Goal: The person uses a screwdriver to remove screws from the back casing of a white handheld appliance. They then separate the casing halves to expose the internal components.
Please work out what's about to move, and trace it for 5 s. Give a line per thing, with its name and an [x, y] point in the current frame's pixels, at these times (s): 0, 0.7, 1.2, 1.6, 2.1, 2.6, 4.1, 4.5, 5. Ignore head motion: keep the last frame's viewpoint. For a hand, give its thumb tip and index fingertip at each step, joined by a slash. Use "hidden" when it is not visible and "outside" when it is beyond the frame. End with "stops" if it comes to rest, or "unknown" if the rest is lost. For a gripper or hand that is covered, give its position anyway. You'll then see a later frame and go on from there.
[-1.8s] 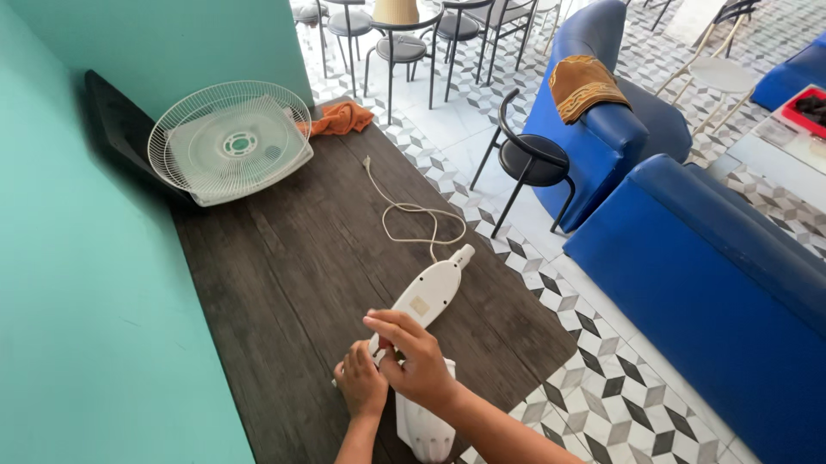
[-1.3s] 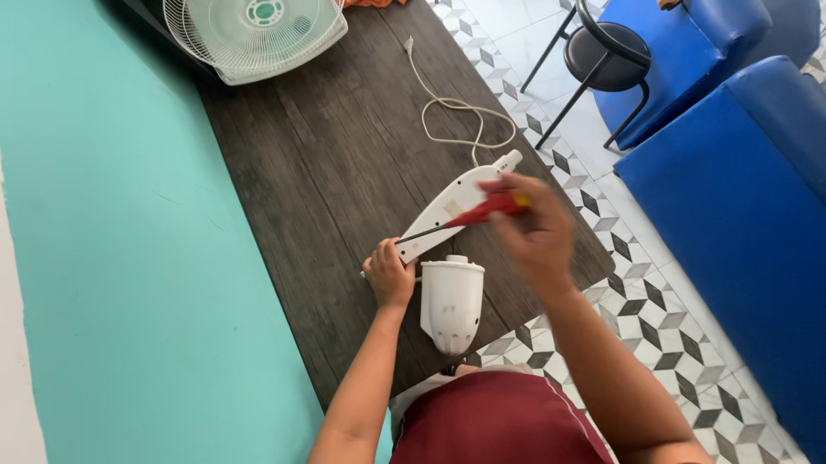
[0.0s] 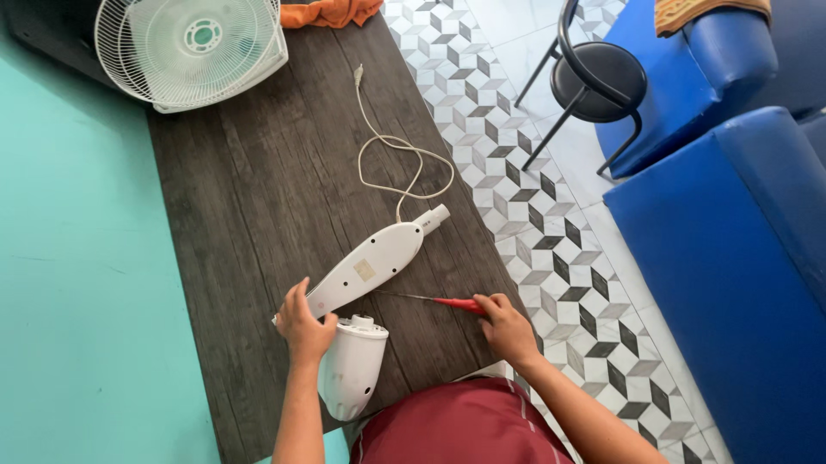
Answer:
red-handled screwdriver: [441, 300] [392, 275] stops
white oval back cover: [363, 271] [364, 272] [359, 270] [367, 266] [401, 298] [403, 306] [431, 234] [419, 220] [424, 213]
white fan neck casing with wiring: [369, 271] [364, 279] [360, 277] [367, 272] [304, 194] stops
white fan motor housing: [352, 367] [352, 367] [352, 367] [352, 367] [352, 367] [352, 367] [307, 329] [287, 306] [259, 278]
left hand: [332, 310]/[306, 277] [367, 296]/[345, 257] [365, 294]/[341, 257] [371, 290]/[348, 248] [408, 326]/[383, 270] [411, 331]/[385, 276] [339, 315]/[339, 272] [311, 291]/[316, 251] [290, 259]/[297, 227]
right hand: [481, 322]/[479, 298] [456, 278]/[445, 245] [434, 249]/[431, 217] [447, 274]/[444, 249] [459, 259]/[449, 256] [465, 266]/[454, 263] [494, 233]/[478, 232] [483, 225]/[466, 223] [493, 219]/[477, 214]

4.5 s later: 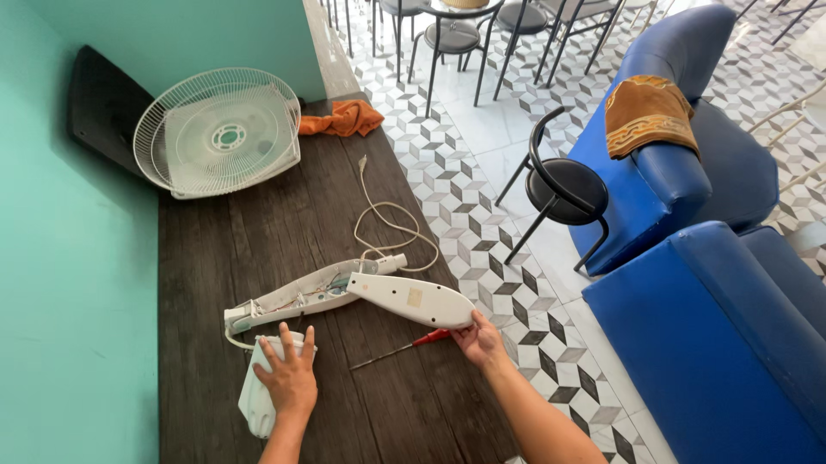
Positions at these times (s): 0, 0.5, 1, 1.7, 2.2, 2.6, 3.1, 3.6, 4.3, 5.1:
white oval back cover: [413, 298] [417, 291] [423, 333] [438, 376] [426, 394] [405, 394] [356, 407] stops
white fan motor housing: [271, 383] [242, 352] [221, 337] [234, 336] stops
left hand: [298, 368]/[308, 326] [280, 333]/[291, 300] [271, 344]/[272, 292] [358, 398]/[346, 360] [329, 340]/[327, 338] [317, 366]/[319, 360] [289, 420]/[289, 410] [289, 417]/[274, 403] [290, 407]/[285, 396] [296, 408]/[284, 397]
right hand: [475, 306]/[459, 302] [485, 301]/[470, 294] [492, 342]/[483, 336] [512, 388]/[494, 379] [504, 411]/[488, 401] [480, 397]/[467, 391] [424, 380]/[421, 371] [415, 380]/[416, 366] [418, 387]/[420, 375] [417, 392]/[425, 375]

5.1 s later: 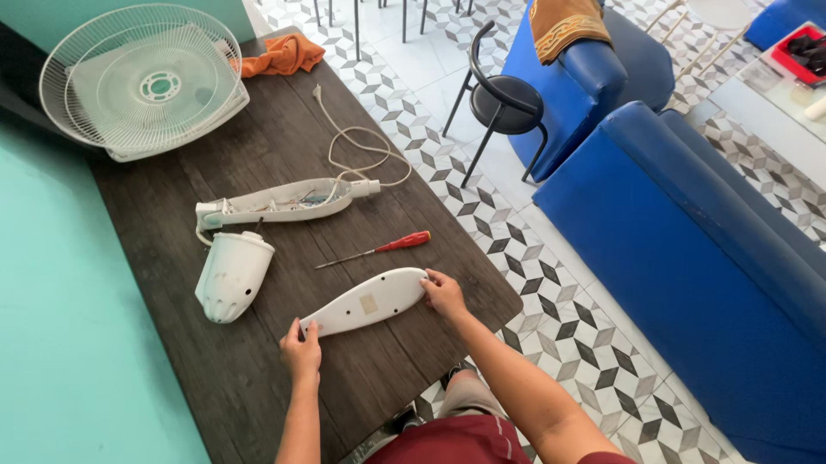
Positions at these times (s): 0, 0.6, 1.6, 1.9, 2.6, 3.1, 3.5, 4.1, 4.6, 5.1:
red-handled screwdriver: [378, 250] [378, 250] [378, 250] [378, 250] [384, 259] [392, 256] [395, 266] [453, 290] [432, 281] [446, 277]
white oval back cover: [366, 303] [358, 302] [357, 310] [358, 310] [355, 307] [366, 305] [366, 318] stops
left hand: [312, 318]/[296, 316] [325, 326]/[298, 317] [375, 362]/[358, 324] [371, 366]/[355, 326] [375, 359]/[352, 319] [367, 320]/[340, 284] [369, 338]/[351, 299] [371, 343]/[349, 300] stops
right hand: [418, 277]/[421, 266] [414, 280]/[417, 268] [390, 341]/[381, 310] [410, 265]/[398, 233] [423, 265]/[418, 251] [421, 264]/[413, 257] [427, 272]/[419, 264] [426, 295]/[431, 283] [413, 291]/[417, 280] [420, 289]/[424, 278]

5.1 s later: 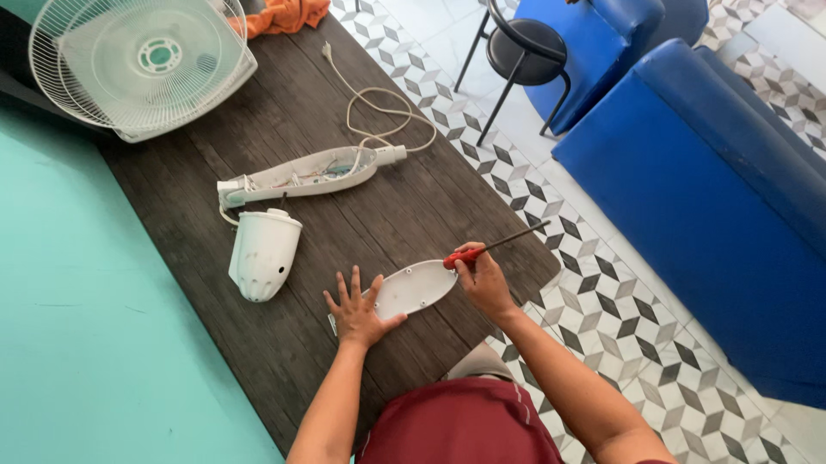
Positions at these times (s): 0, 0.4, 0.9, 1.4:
red-handled screwdriver: [488, 247] [449, 284] [417, 256] [385, 296]
left hand: [404, 318]/[379, 276] [405, 321]/[379, 277] [406, 320]/[379, 279] [389, 324]/[364, 288]
right hand: [458, 261]/[462, 249] [429, 298]/[431, 286] [408, 276]/[410, 264] [383, 312]/[379, 300]

